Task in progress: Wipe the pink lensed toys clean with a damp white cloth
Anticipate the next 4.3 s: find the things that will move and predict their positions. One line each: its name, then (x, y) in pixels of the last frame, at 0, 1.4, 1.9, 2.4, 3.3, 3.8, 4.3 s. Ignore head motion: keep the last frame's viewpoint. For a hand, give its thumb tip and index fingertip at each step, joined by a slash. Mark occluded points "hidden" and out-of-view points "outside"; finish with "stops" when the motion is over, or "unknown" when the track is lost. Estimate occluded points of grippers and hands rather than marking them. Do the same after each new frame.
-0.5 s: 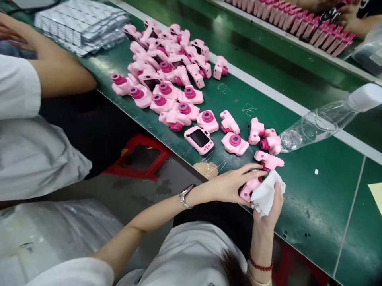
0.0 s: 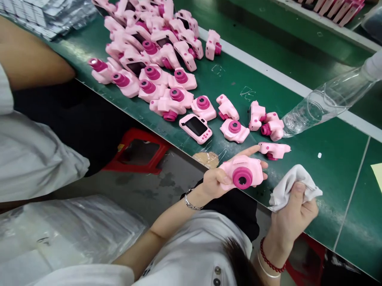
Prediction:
white cloth: (294, 186) (276, 205) (286, 207) (285, 194) (254, 178) (253, 177) (242, 184)
pink toy camera: (242, 172) (242, 172) (249, 171) (257, 158) (251, 158) (248, 156) (251, 157)
left hand: (231, 184)/(258, 147) (231, 167)/(263, 156) (237, 149)/(255, 158) (242, 138)/(263, 150) (238, 145)/(251, 151) (234, 146)/(250, 148) (238, 146)/(250, 152)
right hand: (295, 179)/(287, 185) (288, 206)/(265, 207) (293, 214)/(270, 216) (292, 214)/(267, 200) (250, 195)/(247, 188) (258, 186)/(254, 185) (243, 199)/(244, 190)

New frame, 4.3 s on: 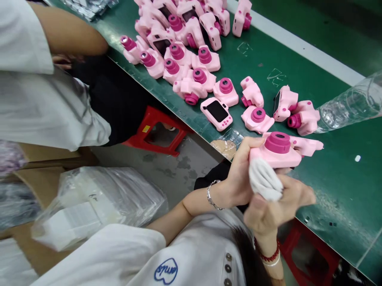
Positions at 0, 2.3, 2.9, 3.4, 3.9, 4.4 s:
white cloth: (264, 179) hidden (318, 175) (309, 185) (318, 185) (290, 162)
pink toy camera: (275, 151) (284, 163) (290, 170) (294, 162) (289, 169) (277, 165)
left hand: (264, 136)/(278, 145) (293, 136)/(298, 146) (296, 145)/(290, 145) (293, 157)/(289, 157) (296, 191)/(289, 154) (278, 176)/(284, 154)

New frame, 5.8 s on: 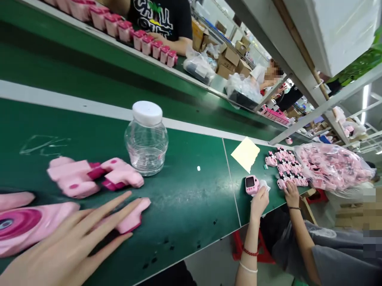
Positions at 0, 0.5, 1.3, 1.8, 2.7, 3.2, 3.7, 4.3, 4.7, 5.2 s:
white cloth: (263, 188) (187, 218) (169, 241) (146, 259) (153, 220) (128, 263) (168, 228) (128, 254) (127, 251) (144, 247)
pink toy camera: (252, 185) (232, 193) (232, 193) hidden hidden hidden hidden hidden hidden hidden
pink toy camera: (96, 239) (100, 257) (73, 273) (64, 262) (74, 256) outside outside (87, 272) (108, 252) (81, 261)
right hand: (294, 180)/(292, 176) (189, 218)/(185, 212) (171, 254)/(153, 241) (154, 267)/(131, 272) (155, 230)/(149, 221) outside/(112, 277) (178, 220)/(164, 247) (123, 273)/outside (123, 269)/(115, 283) (143, 263)/(152, 278)

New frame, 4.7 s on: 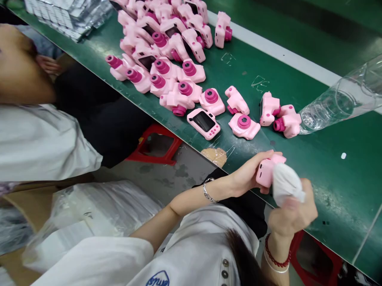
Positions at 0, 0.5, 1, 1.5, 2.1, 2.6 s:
white cloth: (287, 184) (290, 190) (316, 217) (314, 196) (312, 176) (309, 213)
pink toy camera: (270, 171) (266, 165) (265, 173) (275, 171) (274, 177) (266, 162)
left hand: (278, 148)/(286, 159) (269, 147)/(289, 155) (266, 151)/(296, 166) (285, 166)/(285, 155) (282, 200)/(283, 160) (274, 187)/(269, 147)
right hand: (287, 194)/(270, 194) (294, 203)/(282, 213) (344, 232)/(305, 217) unknown

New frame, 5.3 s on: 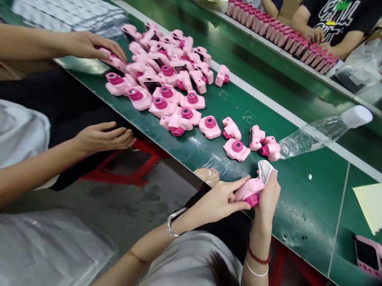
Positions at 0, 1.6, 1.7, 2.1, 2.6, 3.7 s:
white cloth: hidden hidden (256, 176) (218, 163) (201, 177) (223, 157)
pink toy camera: (249, 191) (194, 166) (191, 164) (177, 168) (168, 158) (194, 156)
left hand: (256, 207)/(252, 178) (192, 151)/(225, 143) (184, 149)/(218, 142) (177, 147)/(205, 155) (158, 145)/(195, 145) (199, 145)/(210, 146)

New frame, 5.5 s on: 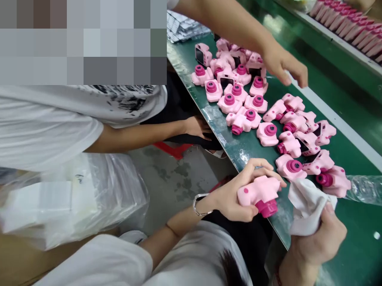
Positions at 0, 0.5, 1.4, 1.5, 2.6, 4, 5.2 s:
white cloth: (309, 205) (292, 204) (297, 215) (287, 200) (342, 221) (340, 258) hidden
pink toy camera: (260, 195) (266, 171) (266, 183) (276, 183) (301, 204) (311, 218) hidden
left hand: (257, 214)/(273, 174) (278, 181)/(281, 152) (274, 165)/(274, 167) (283, 175)/(279, 171) (312, 234)/(307, 182) (320, 252)/(318, 197) unknown
right hand: (305, 202)/(291, 204) (291, 211)/(278, 214) (285, 220)/(278, 209) (284, 211)/(281, 202) (327, 241)/(315, 233) (367, 272)/(335, 266) unknown

